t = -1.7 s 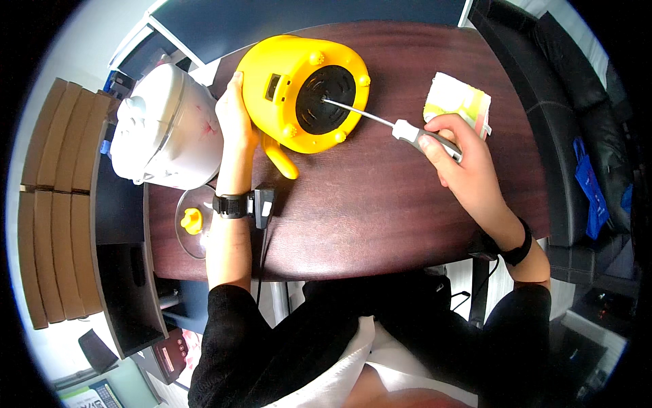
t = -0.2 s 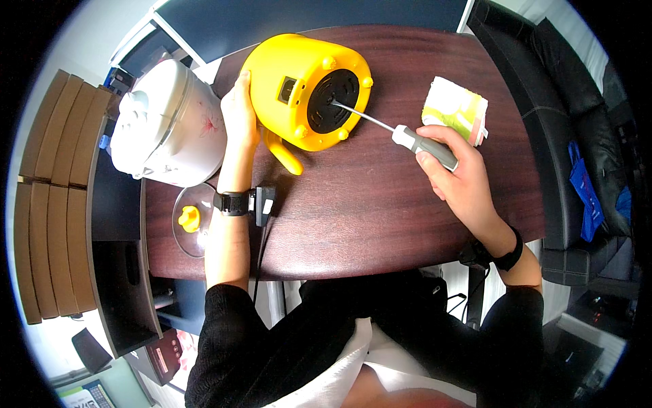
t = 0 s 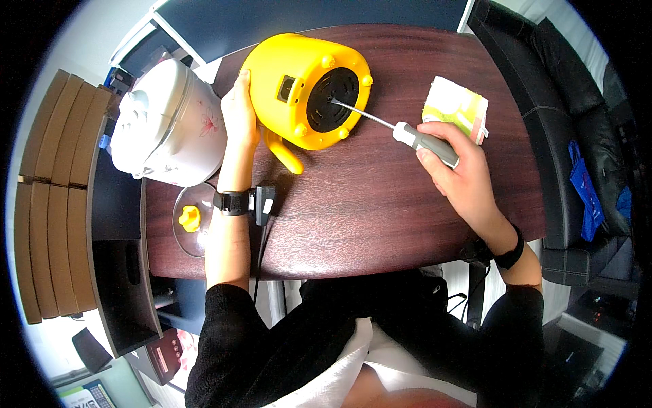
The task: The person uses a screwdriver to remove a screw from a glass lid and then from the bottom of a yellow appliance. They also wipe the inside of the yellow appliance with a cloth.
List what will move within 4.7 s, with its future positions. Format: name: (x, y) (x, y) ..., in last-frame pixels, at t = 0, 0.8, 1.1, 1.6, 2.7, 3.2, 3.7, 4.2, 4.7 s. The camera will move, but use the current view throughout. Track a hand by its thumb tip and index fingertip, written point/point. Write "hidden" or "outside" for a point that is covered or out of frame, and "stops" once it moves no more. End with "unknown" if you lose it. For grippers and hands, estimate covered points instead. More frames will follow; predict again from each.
gray and white screwdriver: (402, 132) (401, 134) (397, 128) (399, 124) (400, 111) (389, 111) (406, 116) stops
right hand: (421, 153)/(421, 135) (430, 135)/(412, 138) (411, 151)/(418, 125) (431, 132)/(414, 123) (438, 111)/(427, 113) (410, 139)/(414, 111) (432, 128)/(425, 121) (429, 133)/(419, 122) (428, 128)/(422, 121)

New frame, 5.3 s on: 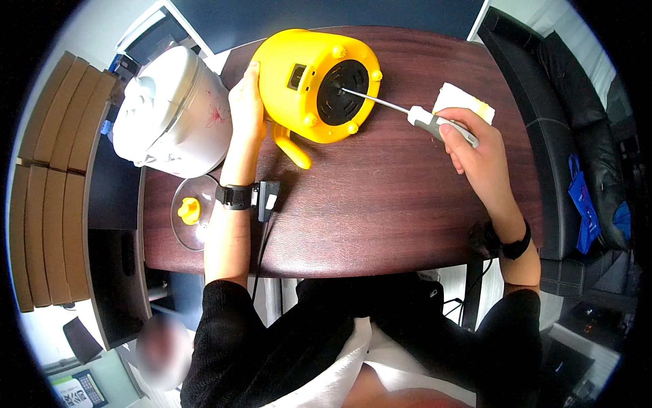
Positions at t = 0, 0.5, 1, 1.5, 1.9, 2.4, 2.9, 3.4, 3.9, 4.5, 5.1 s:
gray and white screwdriver: (417, 115) (415, 119) (413, 122) (413, 118) (411, 113) (413, 110) (413, 109) (413, 105) stops
right hand: (441, 125)/(438, 121) (440, 132)/(436, 128) (438, 135)/(436, 129) (441, 133)/(446, 114) (436, 137)/(451, 107) (448, 116)/(455, 95) (445, 123)/(455, 97) (448, 120)/(461, 91) (452, 119)/(460, 92) (444, 120)/(459, 89) (445, 119)/(457, 88)

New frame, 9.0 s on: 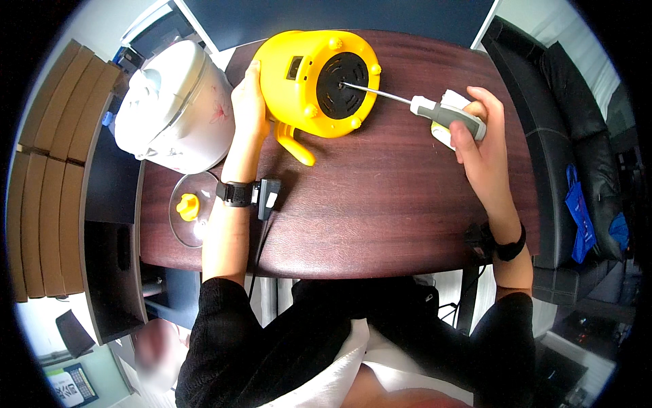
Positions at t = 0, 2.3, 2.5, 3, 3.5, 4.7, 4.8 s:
right hand: (449, 125)/(467, 90) (452, 118)/(459, 97) (454, 121)/(455, 100) (456, 128)/(460, 112) (456, 127)/(461, 113) (452, 122)/(469, 87) (452, 118)/(469, 84)

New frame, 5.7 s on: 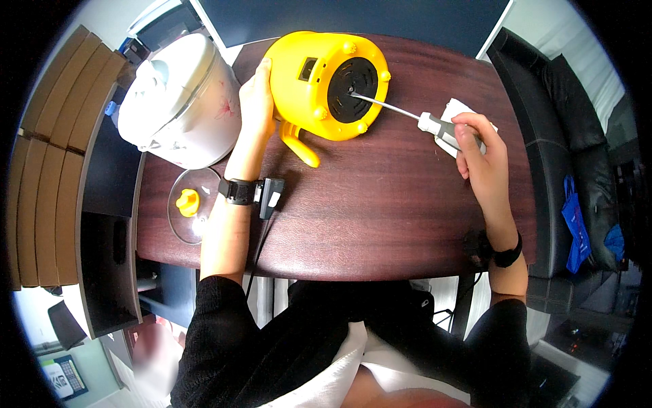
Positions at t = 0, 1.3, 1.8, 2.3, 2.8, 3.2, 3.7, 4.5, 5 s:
yellow electric pot: (325, 87) (326, 87) (333, 83) (337, 80) stops
left hand: (264, 60)/(277, 65) (266, 60)/(278, 64) (275, 46)/(289, 51) (282, 41)/(293, 49) stops
right hand: (456, 127)/(453, 122) (466, 122)/(455, 126) (448, 130)/(449, 126) (447, 141)/(453, 127) (441, 143)/(444, 130) (442, 146)/(446, 134) (441, 146)/(446, 135) (447, 145)/(450, 136) (444, 139)/(446, 126)

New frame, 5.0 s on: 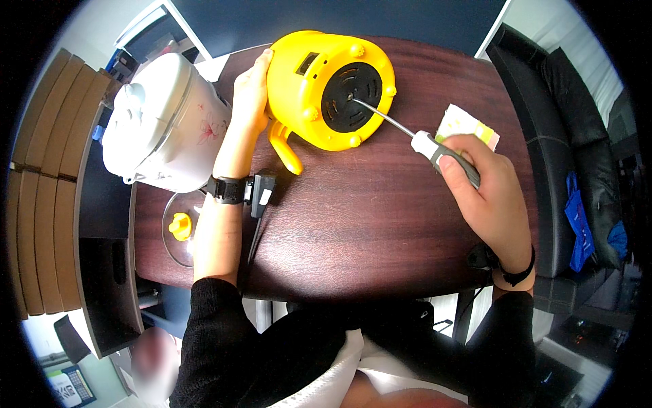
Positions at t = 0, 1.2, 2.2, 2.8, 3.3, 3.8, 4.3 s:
gray and white screwdriver: (422, 142) (420, 111) stops
right hand: (443, 164)/(445, 147) (453, 132)/(475, 98) (451, 133)/(478, 92) (450, 138)/(477, 92) (455, 131)/(478, 94) (457, 127)/(482, 90) (454, 132)/(477, 94)

